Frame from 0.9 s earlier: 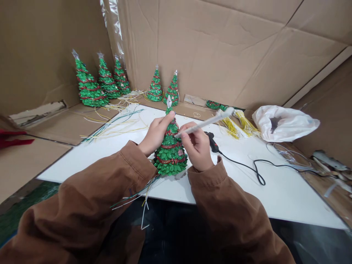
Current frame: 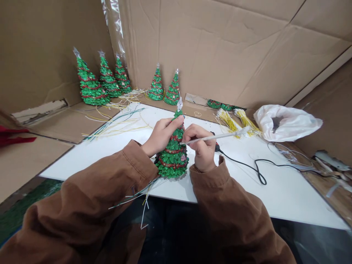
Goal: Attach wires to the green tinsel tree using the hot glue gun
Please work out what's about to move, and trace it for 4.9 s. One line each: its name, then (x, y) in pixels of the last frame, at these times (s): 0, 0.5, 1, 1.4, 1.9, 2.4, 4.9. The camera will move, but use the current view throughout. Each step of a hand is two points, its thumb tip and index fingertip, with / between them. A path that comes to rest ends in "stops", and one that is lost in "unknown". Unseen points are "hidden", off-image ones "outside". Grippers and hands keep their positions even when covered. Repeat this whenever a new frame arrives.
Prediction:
left hand: (185, 117)/(182, 132) (187, 117)/(177, 133) (187, 118)/(175, 132) (186, 118)/(174, 133) (186, 117)/(174, 133) (185, 116)/(182, 131) (185, 125)/(183, 133)

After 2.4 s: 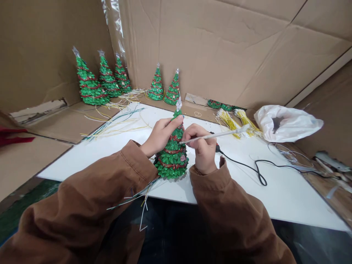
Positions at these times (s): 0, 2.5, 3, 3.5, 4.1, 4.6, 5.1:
green tinsel tree with dangling wires: (173, 150) (174, 144) (174, 144) (174, 140) (165, 138) (159, 144) (173, 131)
long white pointed tool: (213, 136) hidden hidden (220, 137) (187, 139) (188, 141) hidden
left hand: (185, 116)/(183, 132) (186, 125)/(184, 134) (186, 125)/(184, 134) (186, 129)/(179, 124) (162, 102)/(171, 114) (155, 104)/(166, 121) (161, 101)/(178, 115)

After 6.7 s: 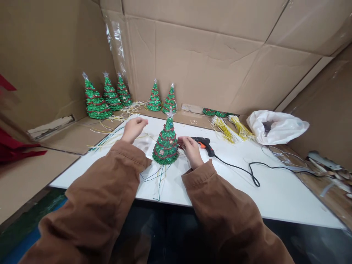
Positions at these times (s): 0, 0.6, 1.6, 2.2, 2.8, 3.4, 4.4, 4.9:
thin yellow wire: hidden (148, 134) (182, 130) (194, 137) (202, 140) (201, 153) (160, 133) (162, 127)
left hand: (150, 119)/(149, 126) (144, 129)/(144, 129) (160, 125)/(158, 128) (172, 140)/(171, 134) (172, 124)/(171, 134) (172, 123)/(172, 134) (158, 127)/(159, 133) (160, 124)/(161, 133)
right hand: (182, 136)/(178, 139) (185, 135)/(181, 139) (203, 133)/(195, 133) (193, 135)/(188, 137) (183, 143)/(180, 147) (179, 147)/(174, 150) (169, 151)/(166, 153) (166, 152)/(166, 161)

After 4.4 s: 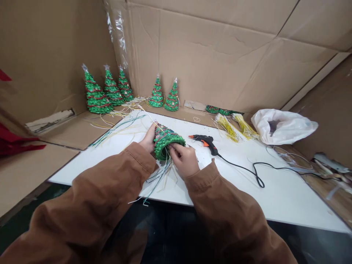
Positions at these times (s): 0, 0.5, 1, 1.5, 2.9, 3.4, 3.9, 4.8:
thin yellow wire: (162, 130) (164, 123) (162, 121) (160, 122) hidden hidden hidden hidden
black and orange hot glue gun: (206, 141) (206, 141) (206, 141) (206, 141) (206, 141) (206, 141) (205, 137) (203, 131)
right hand: (170, 148)/(168, 150) (167, 149)/(168, 159) (169, 151)/(170, 161) (167, 157)/(171, 167) (177, 142)/(175, 146) (196, 133)/(196, 138) unknown

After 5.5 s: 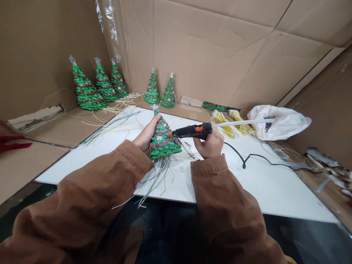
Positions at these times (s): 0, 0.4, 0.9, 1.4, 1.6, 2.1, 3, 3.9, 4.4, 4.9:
green tinsel tree with dangling wires: (163, 139) (163, 138) (163, 138) (163, 138) (163, 138) (163, 139) hidden (166, 143) stops
black and orange hot glue gun: (195, 132) (196, 133) (196, 133) (196, 133) (196, 134) (196, 134) (209, 140) stops
right hand: (196, 134)/(201, 125) (198, 135)/(200, 129) (198, 135)/(200, 130) (196, 134)/(200, 131) (194, 134)/(200, 131) (194, 133)/(199, 133) (202, 131)/(207, 134) (169, 150)/(168, 159) (167, 149)/(170, 159) (167, 149)/(171, 159)

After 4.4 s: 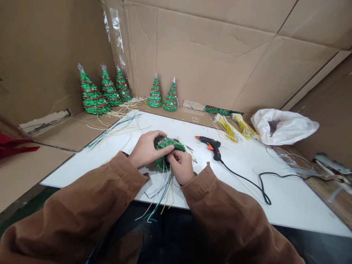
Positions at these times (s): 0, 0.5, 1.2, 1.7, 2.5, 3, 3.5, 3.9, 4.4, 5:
green tinsel tree with dangling wires: (167, 150) (167, 150) (167, 151) (167, 150) (166, 150) (166, 150) (167, 150) (167, 149) (168, 146) (169, 140)
left hand: (172, 148)/(169, 139) (171, 147)/(168, 141) (171, 146)/(166, 142) (171, 146)/(166, 140) (170, 145)/(166, 140) (170, 145)/(166, 140) (170, 145)/(167, 140) (168, 140)/(165, 136) unknown
right hand: (168, 154)/(171, 164) (169, 154)/(172, 164) (170, 155)/(174, 164) (169, 155)/(174, 164) (166, 154)/(170, 163) (166, 153)/(169, 162) (166, 153)/(167, 162) (166, 152)/(167, 162) (167, 154)/(165, 160) (171, 158)/(165, 155)

